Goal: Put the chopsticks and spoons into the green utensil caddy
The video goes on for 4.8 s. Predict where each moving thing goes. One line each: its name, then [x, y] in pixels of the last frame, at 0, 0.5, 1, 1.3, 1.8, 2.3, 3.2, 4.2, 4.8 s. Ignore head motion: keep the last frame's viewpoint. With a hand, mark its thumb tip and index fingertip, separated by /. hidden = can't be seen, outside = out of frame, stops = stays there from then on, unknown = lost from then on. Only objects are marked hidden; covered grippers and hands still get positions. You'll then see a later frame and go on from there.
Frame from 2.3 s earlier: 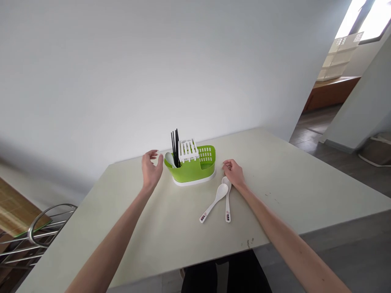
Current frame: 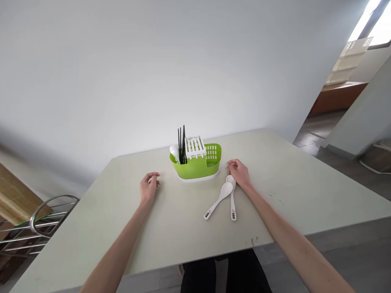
white spoon: [232, 197] [232, 197] [233, 197] [244, 203] [225, 172] [171, 142] [171, 155] [174, 153] [174, 153]
left hand: [156, 176]/[158, 175] [160, 180]/[162, 179] [161, 181]/[164, 180] [162, 183]/[166, 181] [162, 184]/[166, 183] [163, 185]/[168, 184] stops
right hand: [230, 166]/[228, 164] [230, 170]/[230, 168] [233, 180]/[234, 182] [240, 184]/[243, 187] [218, 147]/[223, 152] [167, 126]/[175, 130] [165, 161]/[164, 161] [205, 161]/[207, 163] [221, 190]/[219, 190]

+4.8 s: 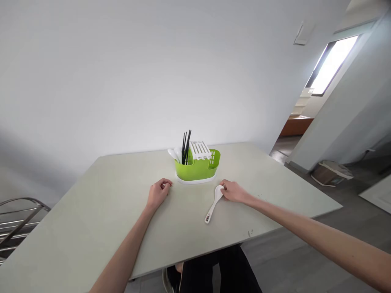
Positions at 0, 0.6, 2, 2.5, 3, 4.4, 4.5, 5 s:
white spoon: [214, 203] [187, 144] [179, 158] [179, 159] [179, 159] hidden hidden hidden
green utensil caddy: [197, 166] [197, 166] [197, 166] [197, 166] [199, 167] [232, 152] stops
right hand: [222, 191]/[219, 190] [195, 132]/[193, 132] [180, 164]/[179, 161] [218, 172]/[211, 161] [212, 181]/[209, 167] [243, 171]/[246, 158] [241, 174]/[244, 165] [239, 177]/[240, 171]

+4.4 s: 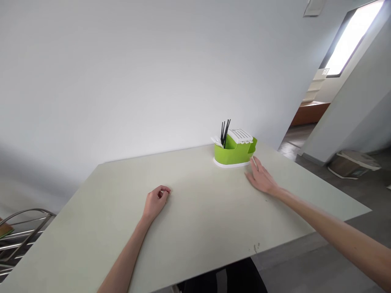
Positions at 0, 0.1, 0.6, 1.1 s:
left hand: [166, 193]/[170, 194] [166, 193]/[170, 194] [167, 195]/[170, 196] [174, 201]/[175, 205]
right hand: [247, 172]/[250, 157] [245, 176]/[248, 164] [243, 179]/[245, 171] [244, 179]/[245, 171]

